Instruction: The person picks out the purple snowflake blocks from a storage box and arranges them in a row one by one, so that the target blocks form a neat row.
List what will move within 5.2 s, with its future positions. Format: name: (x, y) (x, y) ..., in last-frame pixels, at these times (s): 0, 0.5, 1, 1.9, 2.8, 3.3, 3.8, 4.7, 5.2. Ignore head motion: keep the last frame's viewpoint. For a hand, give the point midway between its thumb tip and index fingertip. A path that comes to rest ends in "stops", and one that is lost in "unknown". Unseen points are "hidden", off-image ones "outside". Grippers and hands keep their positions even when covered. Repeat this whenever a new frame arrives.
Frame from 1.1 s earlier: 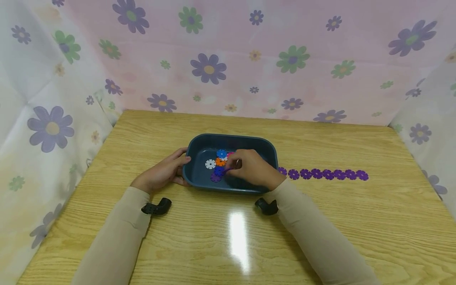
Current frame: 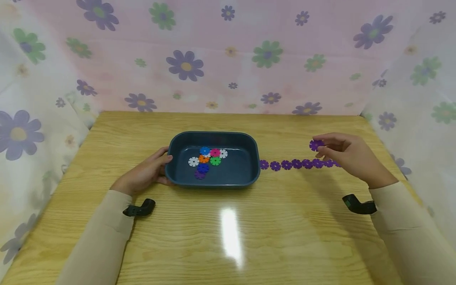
purple snowflake block: (316, 145) (343, 148) (350, 159) (347, 162) stops
right hand: (321, 144) (346, 146) (353, 158) unknown

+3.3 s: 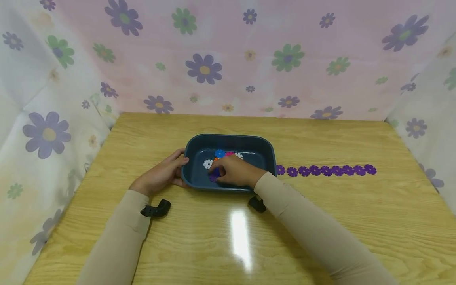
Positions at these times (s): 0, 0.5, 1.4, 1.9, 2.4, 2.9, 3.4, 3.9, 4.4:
purple snowflake block: (214, 178) (214, 178) (217, 178) (215, 176) (223, 170) (273, 153) (345, 147) (383, 157) (385, 165)
right hand: (216, 179) (218, 178) (222, 178) (220, 179) (227, 173) (277, 154) (349, 145) (389, 154) (392, 162)

